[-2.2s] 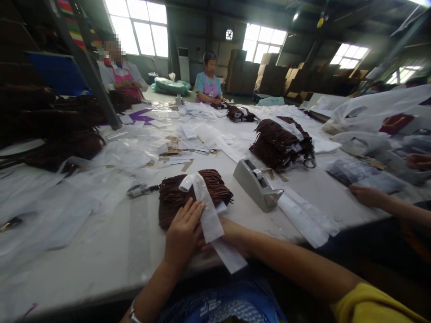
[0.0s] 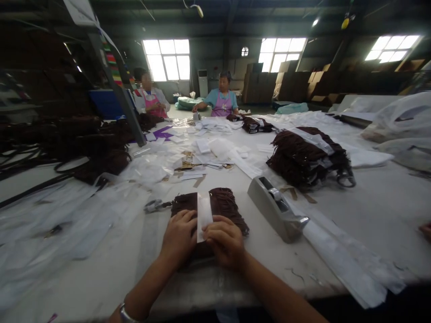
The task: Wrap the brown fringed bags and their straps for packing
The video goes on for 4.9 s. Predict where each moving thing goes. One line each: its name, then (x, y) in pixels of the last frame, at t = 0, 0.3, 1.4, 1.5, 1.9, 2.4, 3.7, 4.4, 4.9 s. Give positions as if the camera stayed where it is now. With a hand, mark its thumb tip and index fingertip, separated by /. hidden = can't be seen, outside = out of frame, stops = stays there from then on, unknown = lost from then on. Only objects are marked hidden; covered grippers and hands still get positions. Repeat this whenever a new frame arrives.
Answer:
brown fringed bag: (207, 220) (207, 221) (205, 222) (205, 222) (206, 224) (207, 227) (203, 226) (201, 228) (205, 227)
white paper wrapping strip: (204, 215) (204, 213) (205, 223) (205, 224) (206, 227) (208, 228) (205, 237) (206, 229) (207, 225)
left hand: (197, 228)/(202, 222) (195, 224)/(198, 219) (207, 269)/(210, 247) (208, 270)/(210, 247) (203, 264)/(211, 247) (204, 266)/(215, 248) (202, 275)/(211, 264) (204, 255)/(206, 242) (209, 249)/(210, 247)
right hand: (210, 239)/(205, 240) (204, 246)/(202, 249) (245, 302)/(231, 284) (255, 321)/(234, 300) outside/(216, 312) outside (218, 273)/(208, 271) (201, 208)/(205, 208) (200, 204)/(204, 203)

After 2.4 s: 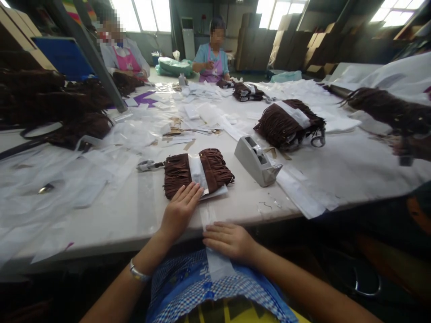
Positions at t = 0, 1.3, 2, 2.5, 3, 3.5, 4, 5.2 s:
piece of clear tape: hidden hidden hidden hidden hidden hidden (277, 155) (201, 152)
left hand: (196, 202)/(205, 189) (194, 206)/(202, 199) (196, 192)/(197, 184) (200, 190)/(200, 189) (200, 190)/(204, 170) (203, 191)/(204, 172) (203, 192)/(204, 173) (200, 191)/(205, 172)
right hand: (212, 245)/(206, 243) (207, 193)/(198, 193) (192, 162)/(195, 162) (191, 160)/(194, 159) (205, 146)/(201, 139) (273, 155)/(269, 163) (292, 158)/(288, 162) (203, 158)/(205, 160)

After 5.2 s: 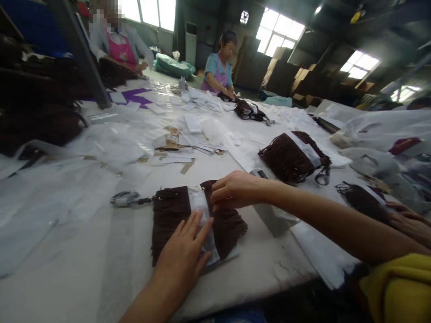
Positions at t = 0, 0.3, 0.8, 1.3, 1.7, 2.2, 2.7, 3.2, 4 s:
brown fringed bag: (197, 223) (198, 224) (199, 222) (196, 226) (204, 231) (206, 235) (196, 228) (192, 252) (189, 252)
white paper wrapping strip: (201, 214) (200, 213) (198, 212) (204, 222) (208, 231) (208, 234) (196, 227) (180, 235) (179, 244)
piece of clear tape: (211, 193) (194, 194) (196, 194) hidden hidden hidden hidden hidden hidden
left hand: (202, 247)/(212, 220) (200, 249)/(213, 220) (200, 249)/(214, 220) (203, 269)/(213, 249) (173, 291)/(181, 261) (148, 300)/(153, 275) (182, 311)/(186, 284) (144, 286)/(128, 259) outside/(223, 297)
right hand: (216, 208)/(217, 207) (196, 201)/(199, 195) (195, 173)/(194, 171) (214, 216)/(207, 198) (240, 246)/(231, 226) (255, 254)/(242, 248) (217, 195)/(218, 193) (221, 215)/(221, 222) (215, 233)/(217, 237)

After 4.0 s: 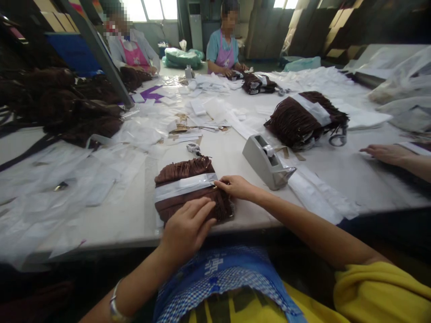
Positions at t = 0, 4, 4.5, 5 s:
brown drawstring bag with long strap: (91, 128) (82, 111) (84, 113) outside
left hand: (211, 225)/(214, 213) (107, 120)/(108, 121) (98, 113)/(97, 116) outside

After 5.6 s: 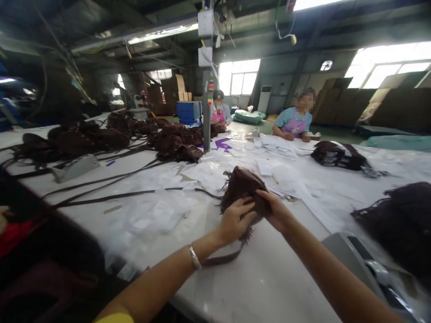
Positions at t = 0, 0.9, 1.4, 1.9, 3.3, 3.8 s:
brown drawstring bag with long strap: (244, 193) (282, 174) (272, 183) (267, 198) (284, 199) (291, 208)
clear plastic strap sleeve: hidden hidden hidden hidden (193, 213) (203, 307)
left hand: (252, 210)/(257, 204) (178, 167)/(174, 166) (215, 198)/(212, 195) (158, 273)/(152, 281) (198, 212)/(191, 214) (186, 318)/outside
right hand: (260, 187)/(253, 183) (314, 169)/(313, 164) (247, 197)/(239, 174) (256, 268)/(245, 243) (233, 234)/(227, 241) (225, 291)/(216, 298)

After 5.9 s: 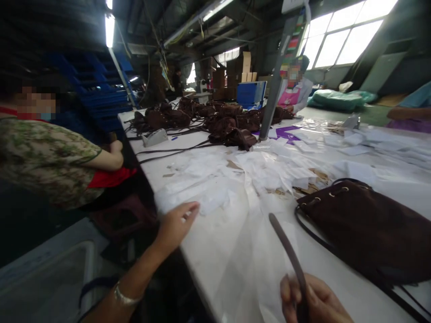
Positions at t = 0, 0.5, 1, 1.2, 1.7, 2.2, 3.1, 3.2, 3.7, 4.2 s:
brown drawstring bag with long strap: hidden (419, 294) outside outside outside outside outside hidden hidden hidden
clear plastic strap sleeve: hidden (238, 305) outside outside (149, 310) (138, 303) (102, 314) (99, 313) outside outside
left hand: (196, 214)/(198, 210) outside (169, 290)/(179, 283) (152, 301)/(171, 291) (145, 304)/(144, 292) (138, 293)/(136, 288) outside/(125, 301) outside/(141, 313) (8, 300)/(37, 281) outside

